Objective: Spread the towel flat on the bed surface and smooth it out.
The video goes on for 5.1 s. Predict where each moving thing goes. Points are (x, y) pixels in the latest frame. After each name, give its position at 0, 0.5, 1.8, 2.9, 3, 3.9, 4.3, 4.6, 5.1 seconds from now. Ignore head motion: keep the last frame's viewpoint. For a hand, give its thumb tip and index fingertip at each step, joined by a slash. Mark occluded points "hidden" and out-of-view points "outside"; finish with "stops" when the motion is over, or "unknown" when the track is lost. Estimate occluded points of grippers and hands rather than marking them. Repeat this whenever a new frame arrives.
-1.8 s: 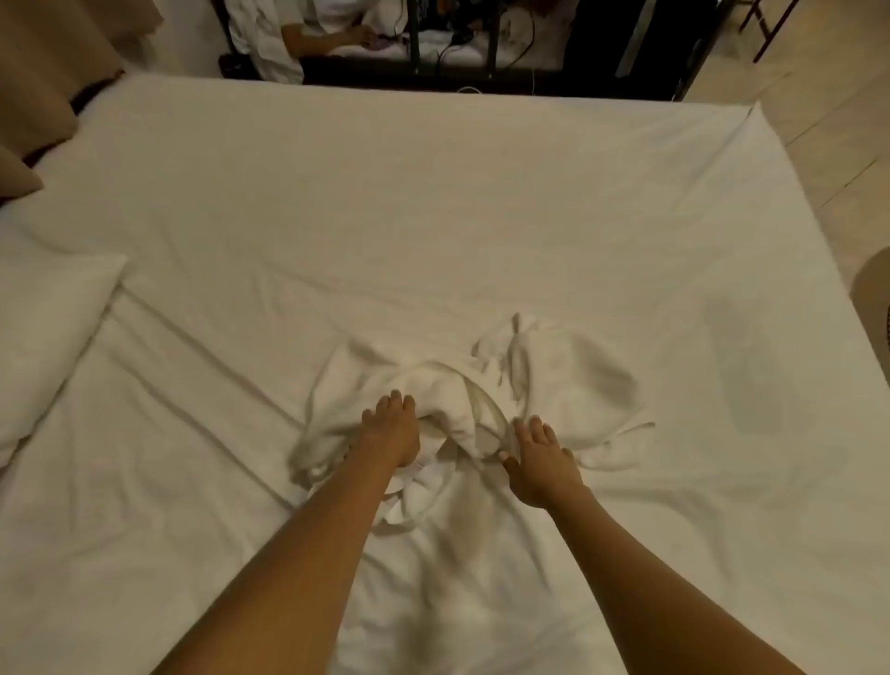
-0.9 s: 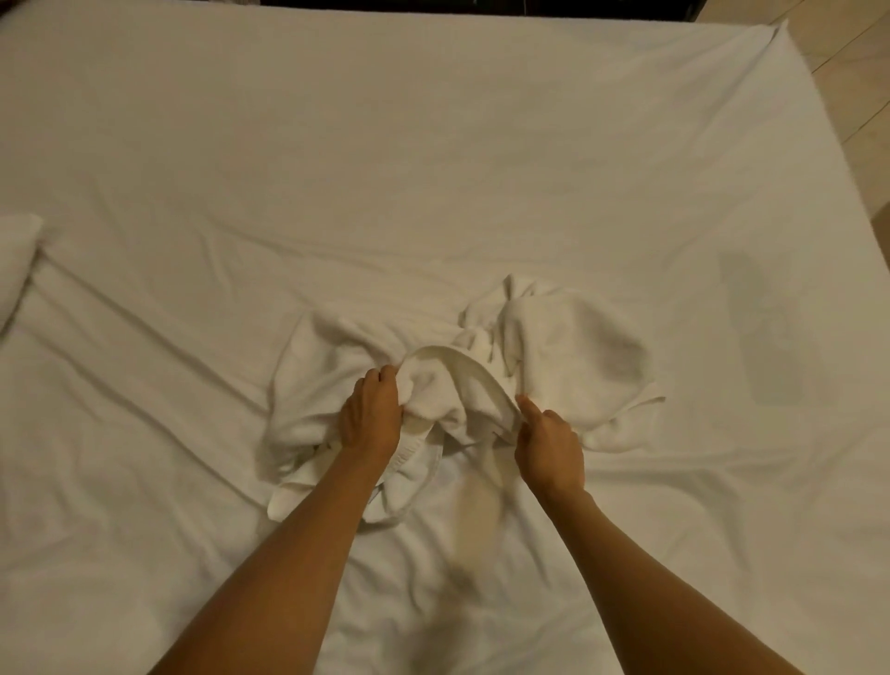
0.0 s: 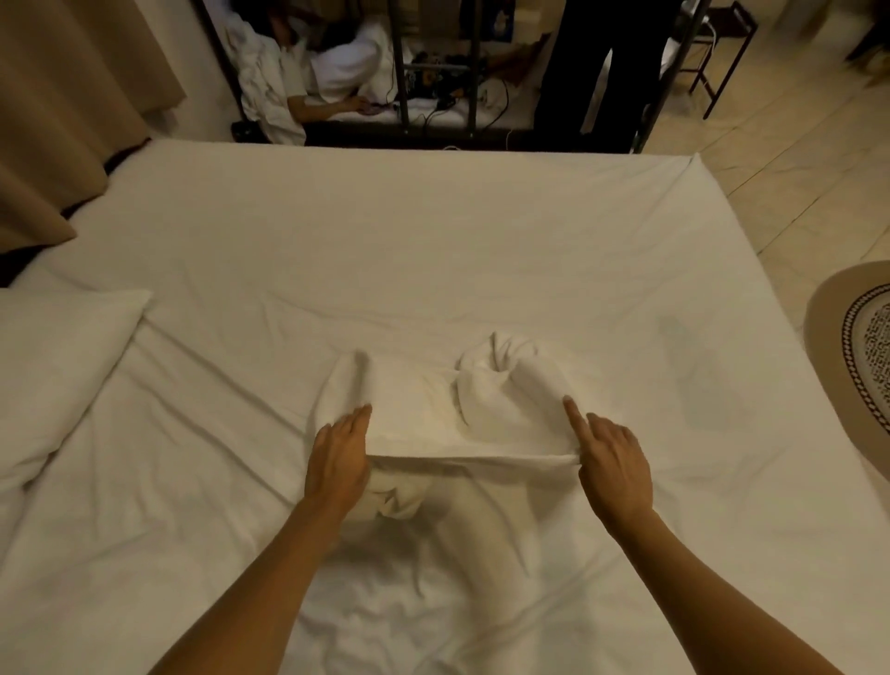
white towel: (459, 415) (464, 457) (510, 56) (484, 355) (481, 357) (475, 362) (486, 387) (483, 445) (483, 442)
left hand: (353, 448)/(360, 399) (376, 512)/(392, 471) outside (376, 476)/(401, 424) (381, 477)/(400, 431) (347, 475)/(367, 436) (340, 536)/(348, 497) (317, 646)/(325, 594) (331, 667)/(348, 615)
right hand: (603, 469)/(577, 406) (580, 559)/(544, 514) outside (583, 489)/(573, 441) (575, 492)/(564, 444) (602, 486)/(580, 448) (656, 582)/(636, 542) outside/(660, 654) outside/(623, 640)

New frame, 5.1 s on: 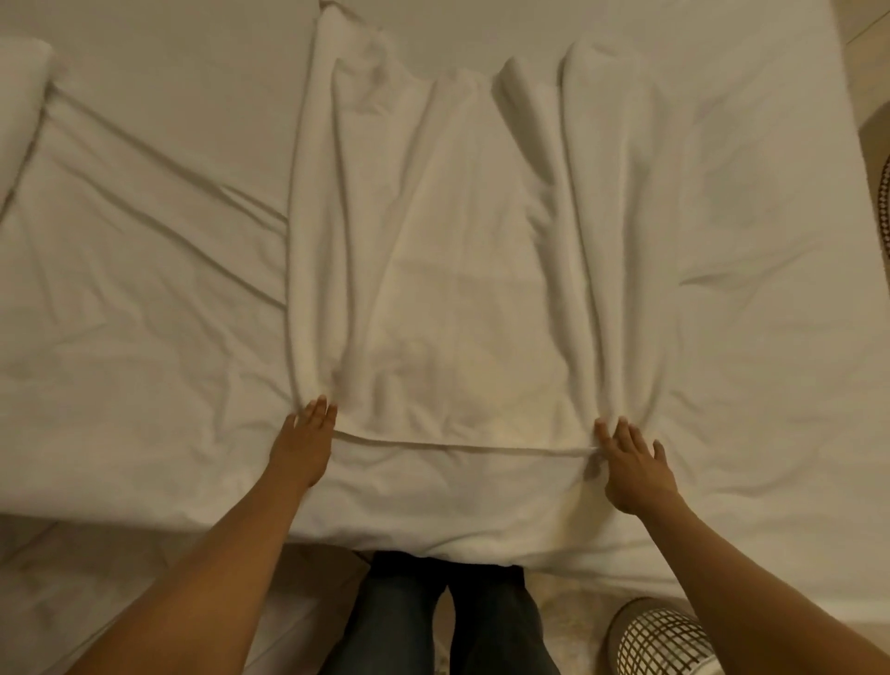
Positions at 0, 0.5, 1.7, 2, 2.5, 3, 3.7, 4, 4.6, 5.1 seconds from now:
white towel: (476, 250) (469, 228) (469, 228) (469, 228) (469, 228) (466, 177) (455, 232) (459, 236) (453, 248) (530, 254)
left hand: (316, 431)/(331, 392) (381, 345)/(386, 307) (666, 189)/(657, 154) (683, 165)/(681, 130) (642, 155)/(652, 118) (651, 141)/(672, 126) (525, 125)/(550, 116) (545, 163)/(549, 138) (537, 198)/(532, 175) (672, 139)/(668, 147)
right hand: (620, 468)/(604, 414) (620, 407)/(627, 358) (667, 264)/(688, 257) (678, 225)/(693, 217) (649, 206)/(678, 191) (646, 211)/(656, 209) (559, 267)/(571, 226) (593, 219)/(583, 224) (631, 257)/(636, 247) (756, 299)/(762, 296)

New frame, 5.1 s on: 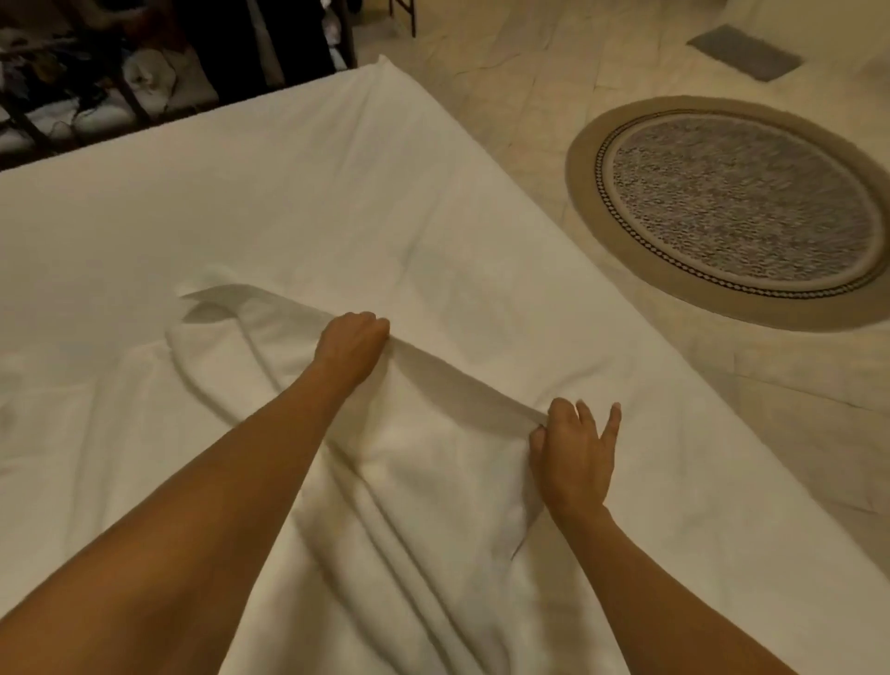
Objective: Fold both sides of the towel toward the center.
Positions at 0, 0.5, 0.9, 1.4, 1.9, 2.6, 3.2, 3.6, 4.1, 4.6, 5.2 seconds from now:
white towel: (306, 508) (376, 429) (369, 420) (369, 420) (369, 420) (349, 390) (374, 483) stops
left hand: (362, 332)/(367, 336) (585, 370)/(582, 332) (585, 368)/(583, 333) (519, 343)/(516, 306) (397, 304)/(389, 274) (402, 216)/(407, 201) (434, 244)/(419, 222) (433, 284)/(424, 257) (388, 421)/(363, 386) (184, 586)/(169, 529) outside
right hand: (550, 438)/(552, 432) (670, 445)/(687, 409) (667, 449)/(691, 420) (675, 428)/(693, 405) (471, 331)/(476, 298) (475, 336)/(489, 301) (474, 336)/(496, 301) (478, 329)/(498, 299) (493, 451)/(505, 415) (332, 612)/(354, 564) outside

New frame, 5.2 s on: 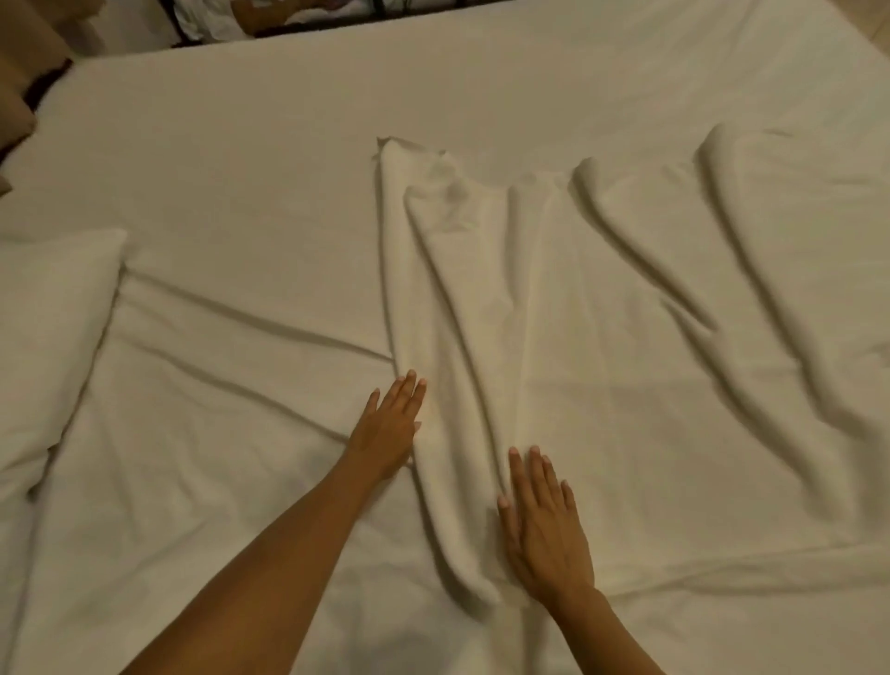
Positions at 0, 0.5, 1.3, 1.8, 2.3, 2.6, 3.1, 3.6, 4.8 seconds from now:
white towel: (654, 362) (654, 362) (667, 339) (696, 328) (689, 321) (689, 321) (682, 323) (678, 330) (544, 376)
left hand: (417, 429)/(416, 384) (398, 401)/(415, 361) (467, 249)/(472, 216) (585, 278)/(578, 248) (571, 315)/(555, 292) (533, 361)/(516, 320) (500, 321)/(534, 289) (437, 376)/(465, 344) outside/(128, 616)
right hand: (510, 497)/(519, 444) (450, 571)/(473, 511) (642, 420)/(659, 358) (677, 355)/(690, 321) (661, 355)/(683, 320) (609, 356)/(616, 308) (641, 345)/(643, 298) (603, 414)/(597, 362) (319, 655)/(310, 586)

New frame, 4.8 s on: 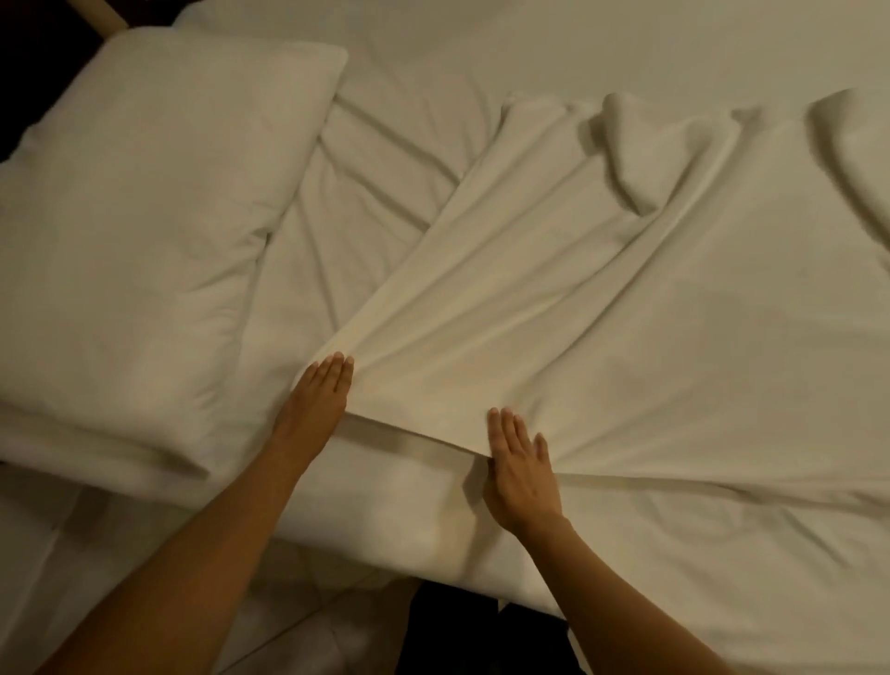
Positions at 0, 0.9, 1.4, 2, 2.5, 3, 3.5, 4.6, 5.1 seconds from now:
white towel: (709, 306) (686, 319) (686, 319) (686, 319) (686, 319) (661, 321) (650, 301) (617, 274) (616, 298)
left hand: (303, 434)/(329, 386) (384, 360)/(390, 328) (472, 298)/(457, 261) (494, 202)/(473, 171) (491, 199)/(476, 174) (481, 179)/(470, 170) (469, 175)/(459, 154) (434, 157)/(411, 138) (435, 192)/(421, 165)
right hand: (499, 456)/(498, 403) (526, 367)/(548, 337) (599, 282)/(615, 253) (558, 143)/(563, 112) (512, 107)/(519, 86) (514, 114)/(520, 100) (505, 87)/(509, 85) (470, 113)/(474, 91) (490, 202)/(496, 175)

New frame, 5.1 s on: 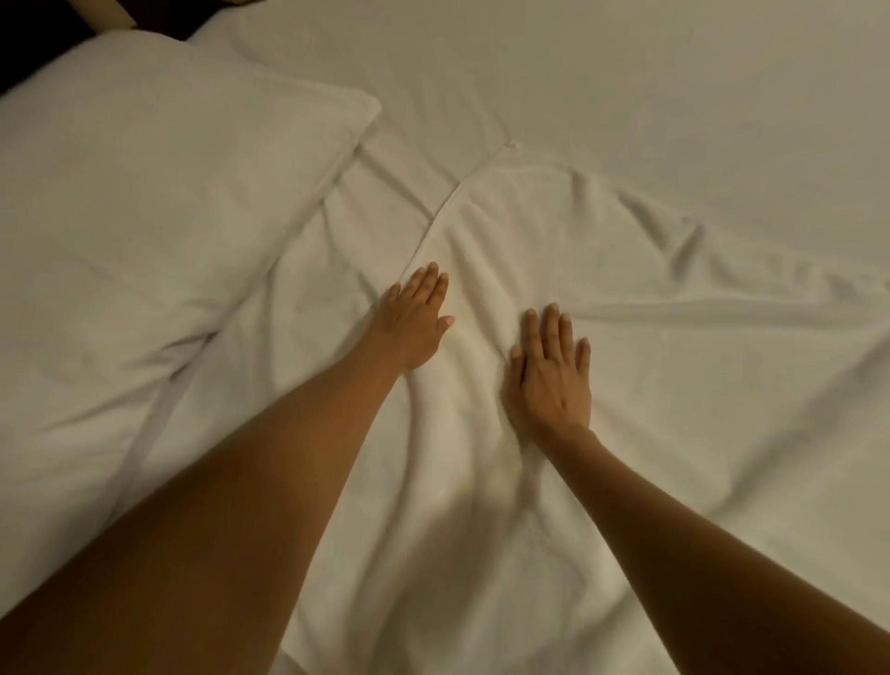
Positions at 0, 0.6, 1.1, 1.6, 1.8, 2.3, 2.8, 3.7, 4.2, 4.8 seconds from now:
white towel: (695, 480) (695, 480) (695, 480) (695, 480) (658, 486) (687, 514) (834, 608) outside outside outside
left hand: (449, 312)/(439, 269) (375, 350)/(383, 301) (398, 265)/(433, 236) (428, 228)/(473, 210) (444, 231)/(484, 204) (470, 200)/(506, 189) (596, 179)/(662, 141) outside outside outside
right hand: (519, 348)/(536, 309) (408, 472)/(431, 417) (334, 377)/(401, 360) (350, 399)/(401, 371) (361, 391)/(402, 371) (371, 430)/(407, 398) (599, 592)/(679, 533) outside outside outside

